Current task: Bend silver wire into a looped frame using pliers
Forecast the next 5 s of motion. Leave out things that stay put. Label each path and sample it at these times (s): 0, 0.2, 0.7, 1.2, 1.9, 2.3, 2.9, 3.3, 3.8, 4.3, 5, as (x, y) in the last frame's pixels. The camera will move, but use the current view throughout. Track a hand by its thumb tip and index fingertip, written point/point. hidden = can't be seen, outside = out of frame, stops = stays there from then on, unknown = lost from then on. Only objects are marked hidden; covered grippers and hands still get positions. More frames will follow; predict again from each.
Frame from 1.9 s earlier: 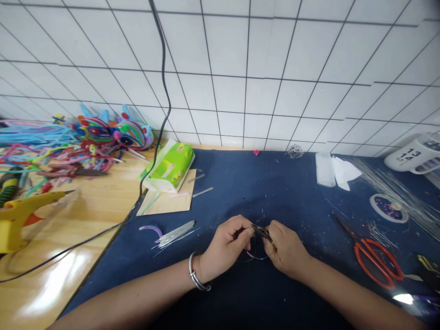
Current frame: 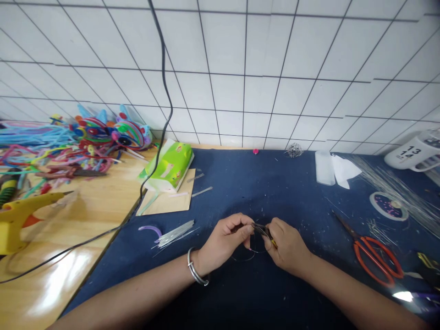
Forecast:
silver wire loop with pink bead: (254, 241) (254, 242) (256, 244) (255, 246) (261, 244) (258, 240) (261, 243) (258, 245) (255, 250) stops
left hand: (253, 227)/(255, 228) (253, 227)/(254, 232) (253, 227)/(254, 231) (254, 229)/(254, 233) (253, 226)/(254, 231) (250, 222)/(251, 228) (252, 224)/(253, 232) (253, 226)/(252, 235) stops

